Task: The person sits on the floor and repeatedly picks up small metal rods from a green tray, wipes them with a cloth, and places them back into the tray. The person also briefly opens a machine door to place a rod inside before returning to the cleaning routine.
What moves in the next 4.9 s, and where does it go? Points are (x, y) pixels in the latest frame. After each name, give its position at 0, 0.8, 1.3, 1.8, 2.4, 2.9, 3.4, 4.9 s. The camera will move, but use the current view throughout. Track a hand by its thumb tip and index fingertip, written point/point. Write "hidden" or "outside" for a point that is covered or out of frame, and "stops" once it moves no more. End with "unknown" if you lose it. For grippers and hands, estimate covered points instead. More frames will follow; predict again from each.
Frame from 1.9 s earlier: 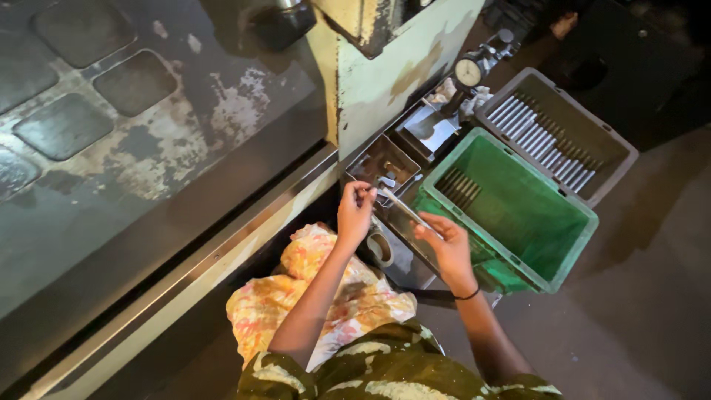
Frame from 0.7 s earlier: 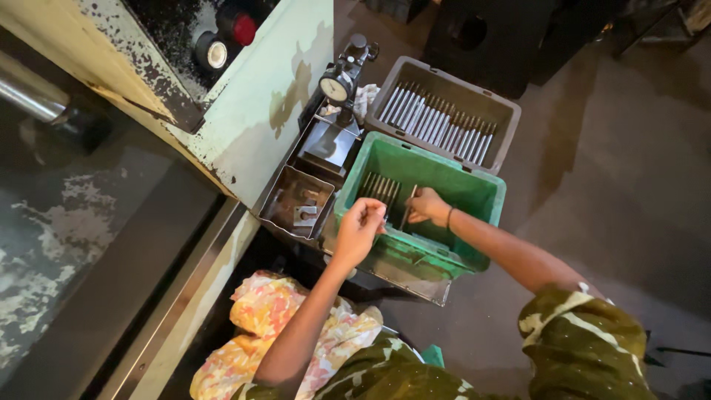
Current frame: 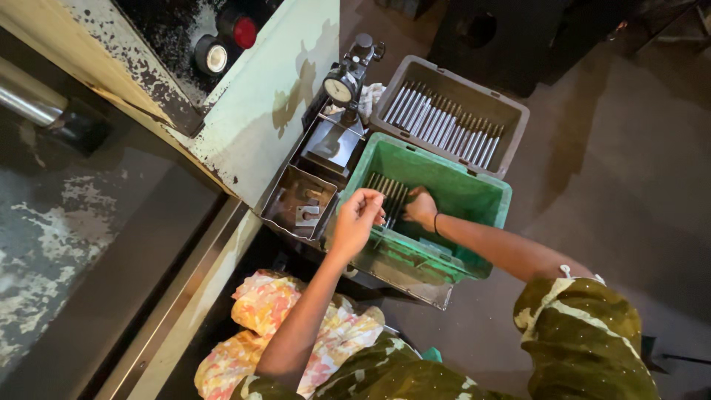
machined steel rod: (400, 207) (385, 216) stops
machined steel rod: hidden (416, 120) (413, 120) (422, 126) (238, 299) outside (206, 383) (212, 369)
left hand: (379, 199)/(382, 201) (378, 200)/(380, 201) (382, 203)/(385, 204) (360, 223)/(364, 223) (181, 358)/(178, 348) outside outside (144, 392)/(154, 383)
right hand: (406, 207)/(408, 193) (412, 121)/(429, 99) (407, 118)/(426, 104) (408, 135)/(422, 125) (254, 294)/(261, 285) outside outside/(191, 386) (211, 391)/(200, 372)

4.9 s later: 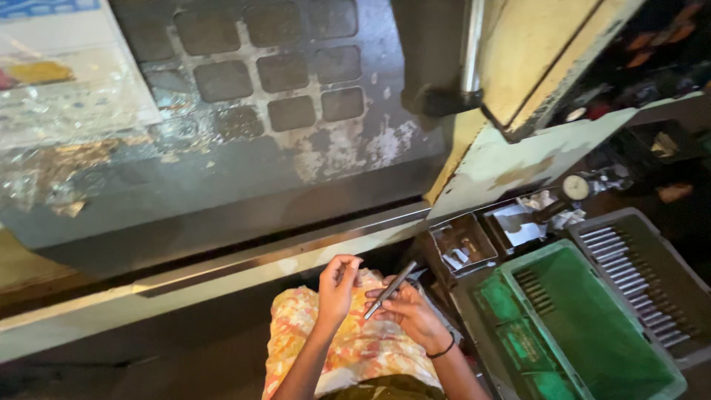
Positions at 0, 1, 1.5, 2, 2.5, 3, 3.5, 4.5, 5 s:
machined steel rod: (390, 290) (397, 285) (402, 284) (403, 279) (405, 280) (404, 281) (401, 253) (381, 263) (384, 277)
left hand: (355, 263)/(359, 264) (365, 261)/(368, 262) (361, 266)/(362, 267) (373, 282)/(375, 268) (380, 285)/(379, 273) (376, 285)/(375, 275) (364, 263)/(370, 251) (380, 280)/(373, 264) (386, 288)/(378, 272)
right hand: (385, 301)/(383, 284) (391, 295)/(391, 277) (400, 288)/(392, 280) (405, 279)/(391, 277) (418, 274)/(396, 274) (419, 276)/(396, 274) (417, 250)/(393, 247) (405, 243)/(386, 250) (379, 254)/(370, 261)

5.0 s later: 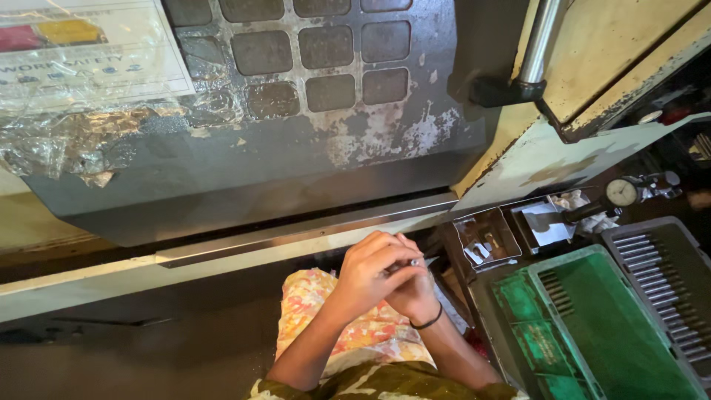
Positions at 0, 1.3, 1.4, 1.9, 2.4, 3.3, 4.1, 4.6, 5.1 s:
machined steel rod: (413, 262) (412, 236) (421, 235) (404, 249) (403, 236) (427, 248) (453, 266) (456, 266) (454, 273)
left hand: (418, 274)/(412, 257) (385, 243)/(383, 235) (379, 239)/(377, 231) (385, 247)/(385, 236) (385, 249)/(381, 238) (392, 259)/(394, 243) (403, 250)/(414, 239) (414, 259)/(423, 232) (422, 271)/(425, 260)
right hand: (407, 238)/(398, 244) (429, 231)/(407, 233) (435, 232)/(411, 225) (384, 245)/(389, 235) (431, 224)/(409, 229) (443, 244)/(423, 243) (469, 266)/(452, 261) (473, 269)/(456, 262) (469, 266)/(442, 264)

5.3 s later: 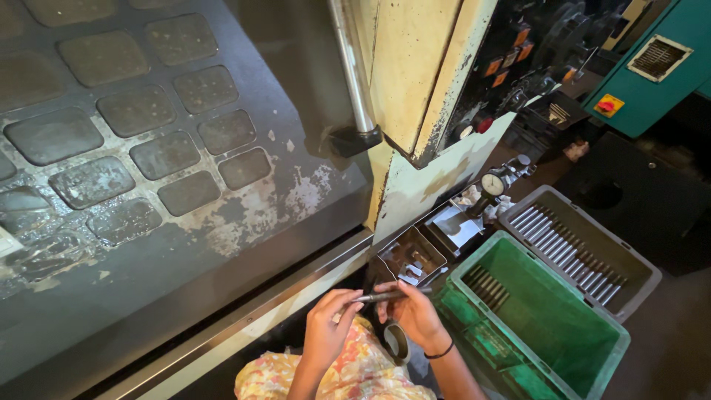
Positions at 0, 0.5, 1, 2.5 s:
machined steel rod: (390, 294) (386, 293) (386, 293) (407, 283)
left hand: (359, 305)/(358, 292) (345, 301)/(344, 291) (350, 300)/(349, 289) (374, 282)/(373, 274)
right hand: (402, 282)/(378, 290) (398, 279)/(376, 287) (400, 280)/(377, 287) (421, 270)/(397, 275)

